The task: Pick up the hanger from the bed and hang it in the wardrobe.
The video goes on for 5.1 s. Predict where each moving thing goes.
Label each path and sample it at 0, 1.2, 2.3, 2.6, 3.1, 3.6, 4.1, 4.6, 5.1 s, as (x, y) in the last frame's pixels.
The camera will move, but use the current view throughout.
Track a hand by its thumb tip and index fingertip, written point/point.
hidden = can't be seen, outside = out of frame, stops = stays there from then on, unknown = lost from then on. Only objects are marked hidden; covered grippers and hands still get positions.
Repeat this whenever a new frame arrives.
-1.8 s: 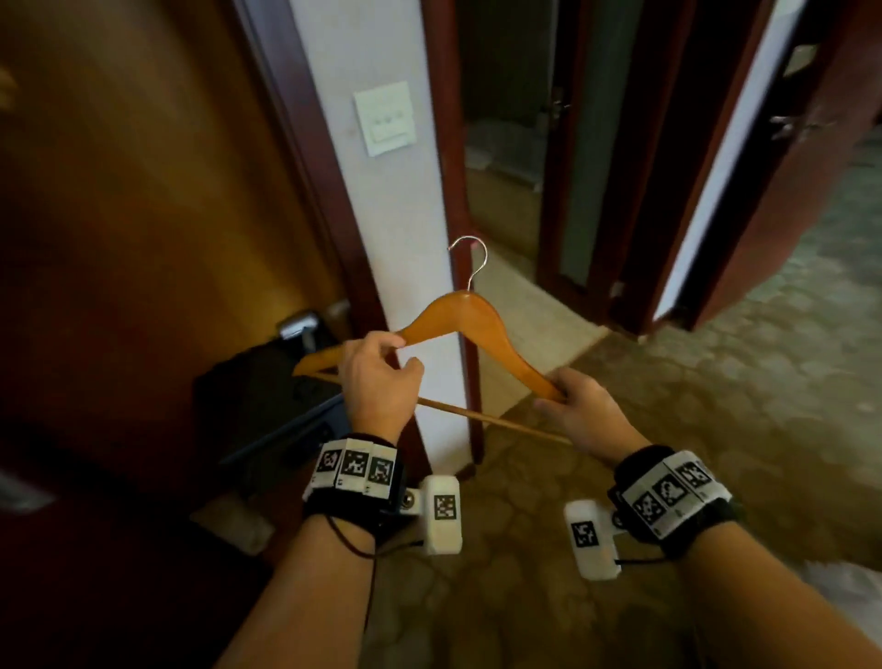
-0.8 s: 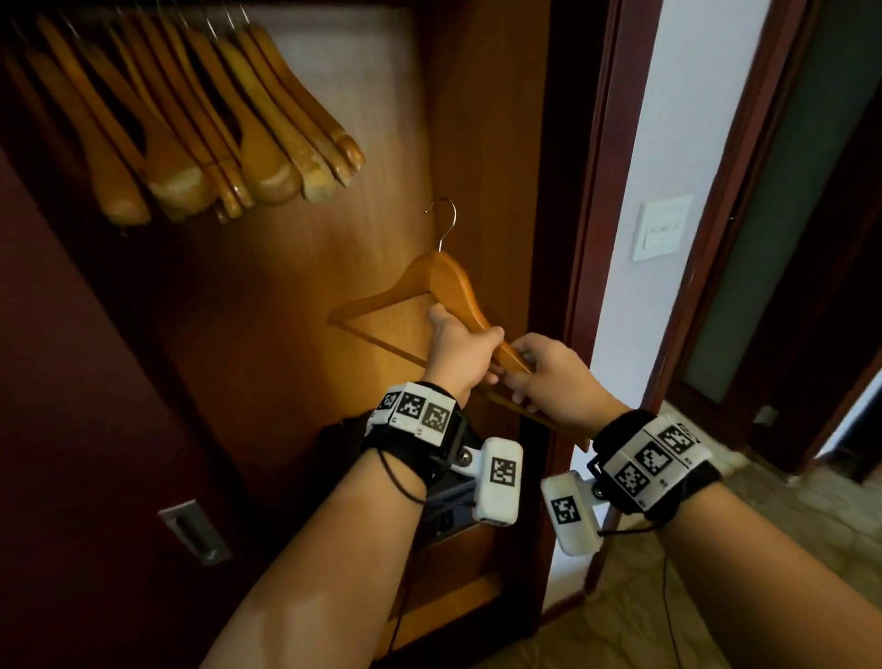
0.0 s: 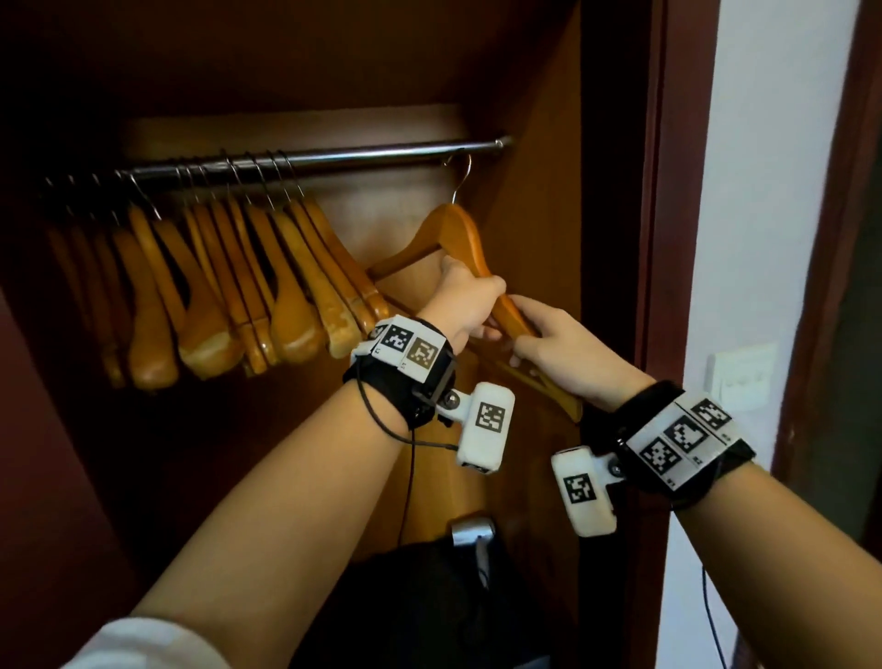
wooden hanger: (452, 229) (340, 191) (341, 221) (352, 235) (369, 252) (369, 252) hidden hidden hidden
left hand: (498, 282)/(482, 272) (400, 236)/(392, 235) (391, 291)/(402, 294) (402, 319)/(406, 300) (457, 430)/(468, 409) (713, 616)/(738, 591) outside unknown
right hand: (512, 345)/(487, 326) (400, 254)/(375, 242) (402, 295)/(384, 274) (417, 334)/(405, 306) (510, 447)/(511, 408) (818, 647)/(799, 578) unknown

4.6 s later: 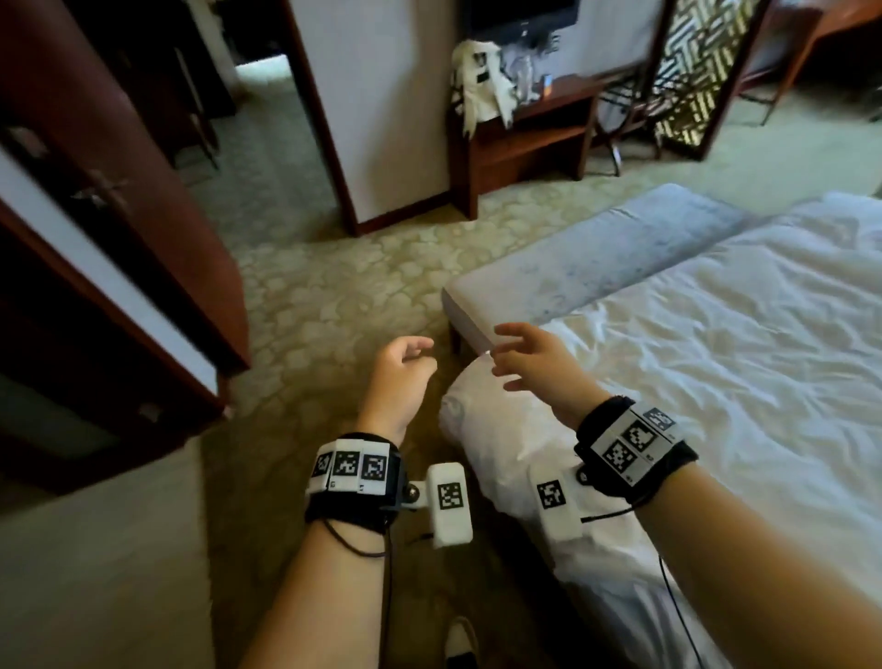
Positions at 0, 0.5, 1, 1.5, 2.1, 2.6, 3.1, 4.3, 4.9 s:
left hand: (432, 357)/(438, 339) (677, 350)/(692, 339) outside outside outside outside outside outside outside
right hand: (500, 360)/(493, 333) (767, 400)/(777, 375) outside outside outside outside outside outside outside

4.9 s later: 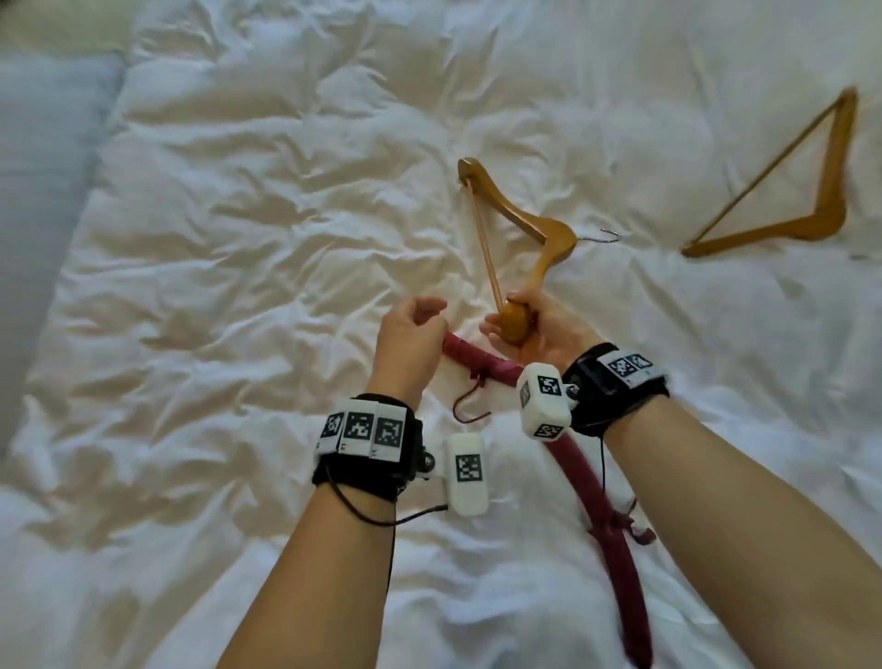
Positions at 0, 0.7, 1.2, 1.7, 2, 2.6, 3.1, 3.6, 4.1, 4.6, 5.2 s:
wide-shouldered wooden hanger: (554, 239) (387, 202) (61, 450) hidden hidden hidden hidden hidden hidden hidden hidden
left hand: (440, 323)/(449, 301) (408, 349)/(419, 302) (374, 504)/(390, 554) unknown
right hand: (502, 293)/(496, 312) (480, 471)/(500, 423) outside outside unknown

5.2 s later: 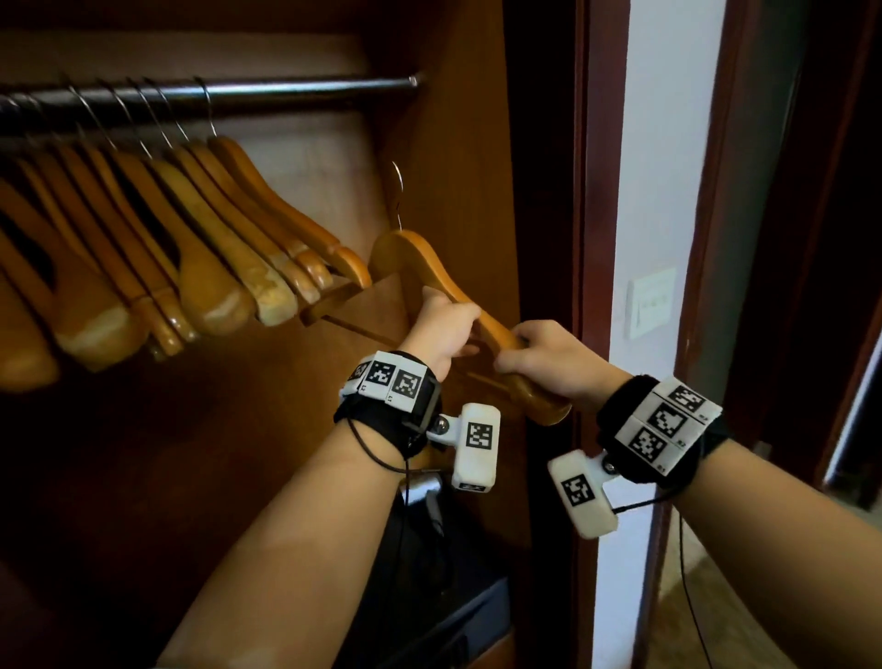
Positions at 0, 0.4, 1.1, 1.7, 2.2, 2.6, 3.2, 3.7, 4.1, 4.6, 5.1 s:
wide-shouldered wooden hanger: (404, 252) (374, 167) (297, 138) (281, 161) (284, 174) (287, 176) (308, 195) (330, 202) (330, 202) hidden hidden
left hand: (472, 306)/(462, 295) (451, 232)/(444, 222) (379, 203)/(383, 195) (343, 212)/(363, 211) (351, 230)/(363, 225) (362, 237)/(375, 230) (415, 304)/(409, 266) (514, 401)/(527, 372) (715, 513)/(730, 481) outside unknown
right hand: (493, 364)/(500, 360) (454, 272)/(458, 270) (379, 217)/(380, 219) (357, 231)/(363, 233) (355, 247)/(363, 248) (364, 246)/(367, 248) (430, 288)/(427, 290) (550, 393)/(544, 387) (785, 509)/(762, 491) unknown

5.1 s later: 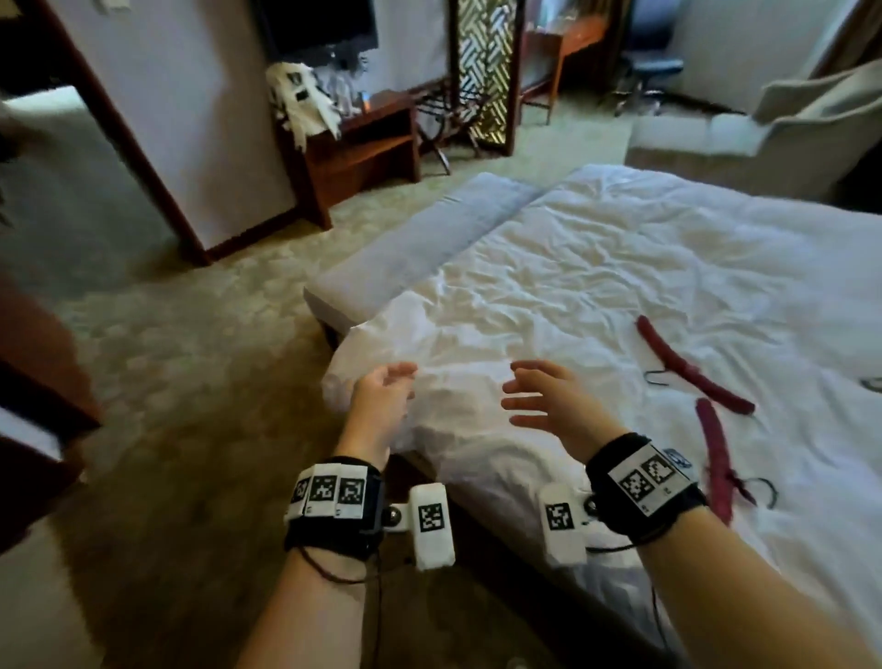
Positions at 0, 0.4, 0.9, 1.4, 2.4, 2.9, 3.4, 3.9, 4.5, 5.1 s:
slim wooden hanger: (872, 383) (872, 383) (872, 383) (872, 383) (872, 383) (872, 383) outside outside outside outside
left hand: (410, 382)/(417, 369) (590, 392)/(606, 385) (858, 407)/(878, 400) outside outside outside (837, 366)/(849, 364) (837, 367)/(848, 365) outside outside
right hand: (517, 374)/(508, 369) (728, 427)/(714, 420) outside outside outside outside outside outside outside outside

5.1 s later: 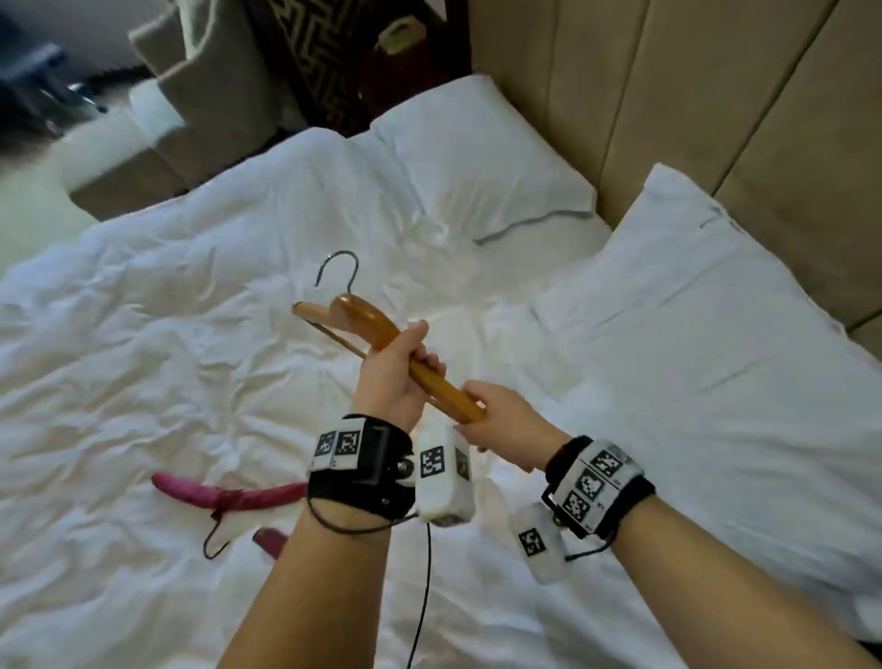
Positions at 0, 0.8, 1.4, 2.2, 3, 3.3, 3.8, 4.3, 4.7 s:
slim wooden hanger: (357, 316) (34, 531) outside hidden hidden hidden hidden hidden hidden
left hand: (428, 329)/(417, 338) (121, 595)/(84, 634) outside unknown
right hand: (452, 426)/(460, 415) (247, 658)/(250, 603) outside unknown

